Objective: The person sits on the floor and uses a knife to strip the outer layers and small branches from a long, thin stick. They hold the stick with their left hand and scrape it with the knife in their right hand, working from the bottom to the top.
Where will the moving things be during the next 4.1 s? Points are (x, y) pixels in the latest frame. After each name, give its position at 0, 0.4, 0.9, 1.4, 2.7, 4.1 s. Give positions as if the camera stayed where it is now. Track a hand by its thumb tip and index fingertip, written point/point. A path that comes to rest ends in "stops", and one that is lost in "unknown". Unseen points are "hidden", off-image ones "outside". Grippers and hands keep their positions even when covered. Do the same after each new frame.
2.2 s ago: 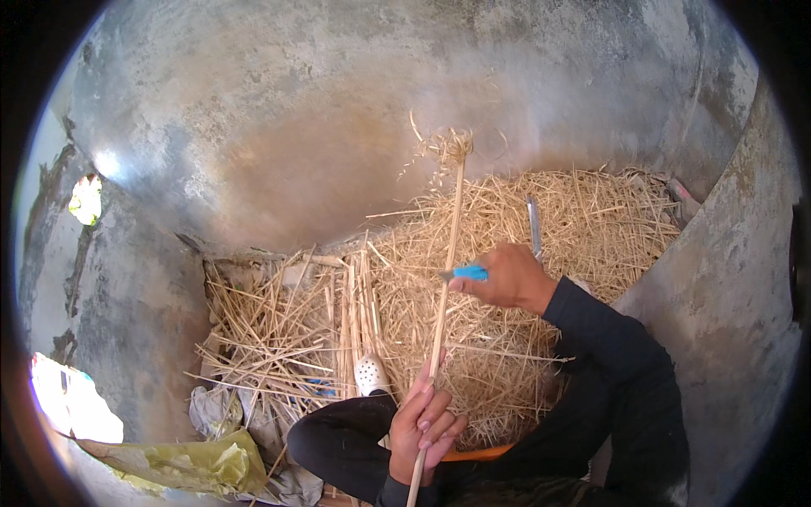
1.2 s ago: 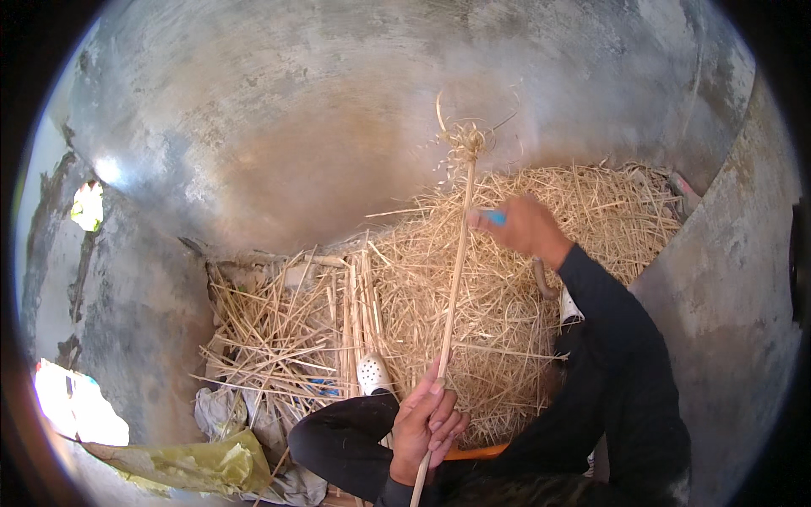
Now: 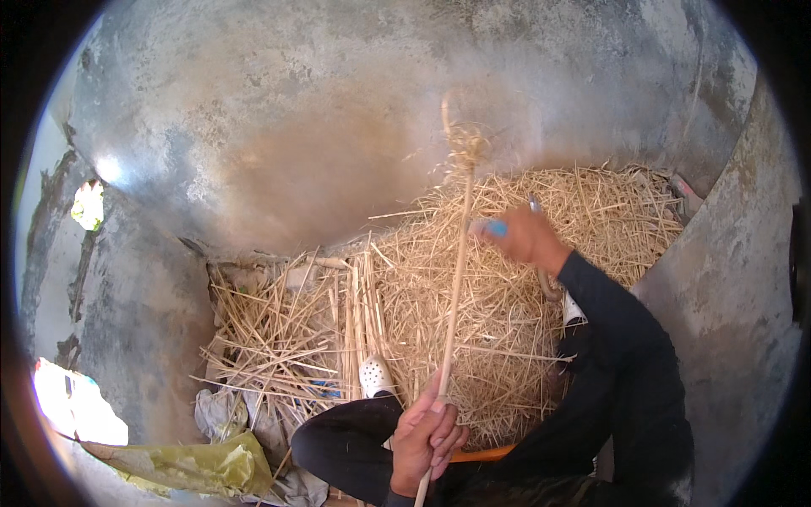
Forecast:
long thin wooden stick: (452, 322) (450, 323) (448, 327) (468, 328) (450, 329) (440, 339)
blue-handled knife: (490, 227) (487, 218) (490, 212) (504, 195) (475, 258) (473, 264)
left hand: (440, 403)/(447, 370) (442, 398)/(452, 365) (435, 411)/(447, 377) (449, 415)/(463, 382) (449, 414)/(438, 378) (428, 407)/(441, 368)
right hand: (474, 240)/(514, 251) (473, 234)/(514, 241) (467, 239)/(505, 249) (483, 201)/(522, 217) (461, 263)/(505, 271) (460, 271)/(505, 276)

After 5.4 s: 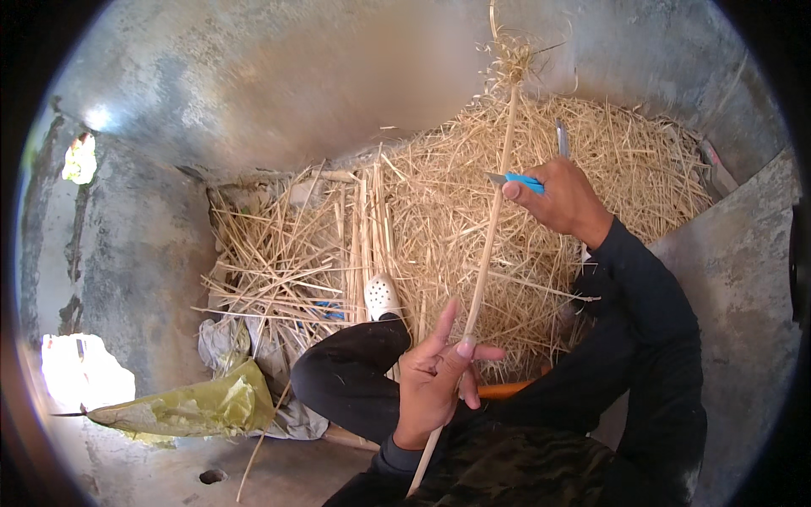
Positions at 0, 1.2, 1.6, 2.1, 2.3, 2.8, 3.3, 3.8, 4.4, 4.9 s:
long thin wooden stick: (483, 271) (481, 262) (487, 262) (464, 257) (455, 260) (464, 256) (467, 257) (477, 261) (497, 260) (473, 248)
blue-handled knife: (518, 181) (512, 199) (518, 195) (497, 230) (482, 246) (493, 202) (492, 219) (519, 130) (553, 94) (505, 206)
left hand: (464, 342)/(467, 309) (452, 333)/(466, 336) (456, 333)/(483, 322) (454, 336)/(463, 308) (455, 337)/(457, 310) (465, 335)/(465, 310) (466, 345)/(461, 322) (469, 352)/(461, 326) (485, 343)/(478, 312) (463, 341)/(458, 322)
right hand: (501, 195)/(545, 208) (497, 219)/(542, 223) (502, 215)/(542, 218) (479, 273)/(524, 244) (471, 276)/(517, 244) (480, 230)/(523, 207) (490, 219)/(527, 210) (504, 138)/(545, 149) (536, 94)/(571, 122) (490, 223)/(530, 213)

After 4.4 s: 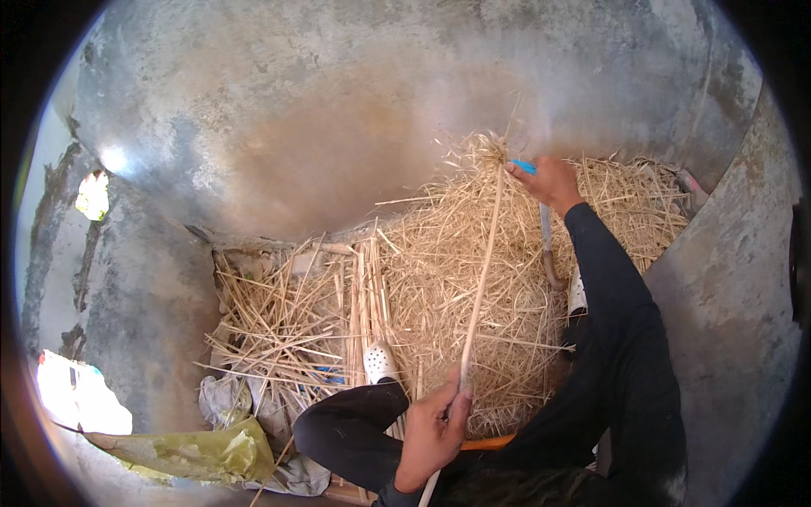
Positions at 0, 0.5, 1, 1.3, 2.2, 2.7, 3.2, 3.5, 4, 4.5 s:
long thin wooden stick: (474, 322) (453, 313) (478, 324) (473, 316) (456, 318) (457, 311) (476, 306) (466, 303) (464, 308) (471, 309)
blue-handled knife: (522, 166) (480, 275) (516, 186) (526, 181) (486, 267) (493, 205) (531, 167) (519, 194) (493, 248) (503, 206)
left hand: (467, 393)/(461, 368) (448, 392)/(443, 377) (467, 406)/(461, 382) (465, 401)/(457, 375) (445, 394)/(454, 375) (448, 388)/(457, 368) (463, 394)/(467, 371) (455, 392)/(454, 369) (458, 400)/(454, 376) (466, 392)/(463, 370)
right hand: (506, 169)/(541, 188) (467, 291)/(505, 278) (500, 189)/(537, 204) (501, 186)/(540, 209) (477, 276)/(520, 271) (481, 221)/(519, 214) (505, 159)/(538, 190) (497, 213)/(531, 243) (481, 259)/(518, 258) (489, 217)/(523, 213)

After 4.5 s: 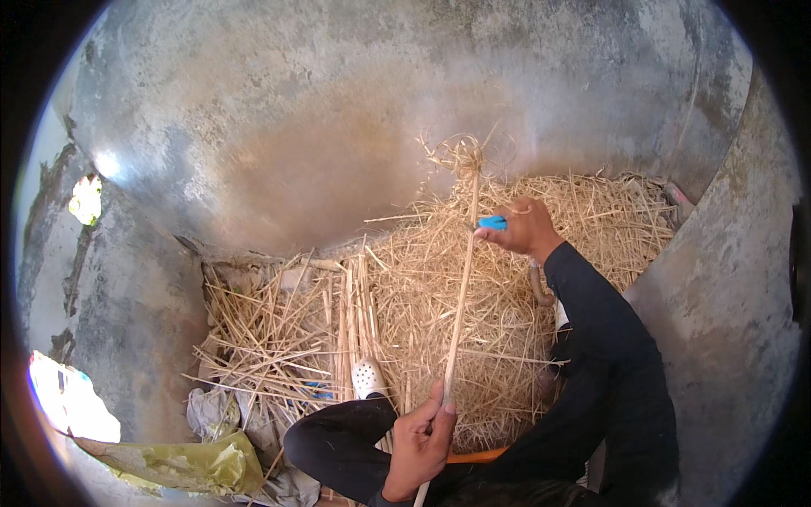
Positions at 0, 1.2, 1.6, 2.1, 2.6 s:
long thin wooden stick: (457, 324) (438, 321) (443, 325) (454, 330) (469, 335)
blue-handled knife: (489, 223) (472, 233) (476, 255) (481, 253) (509, 207)
left hand: (453, 406)/(450, 384) (437, 400)/(437, 379) (440, 405)/(433, 382) (448, 417)/(439, 393) (457, 416)/(452, 396)
right hand: (475, 234)/(509, 230) (460, 236)/(501, 241) (465, 265)/(511, 266) (469, 264)/(515, 268) (491, 209)/(527, 227)

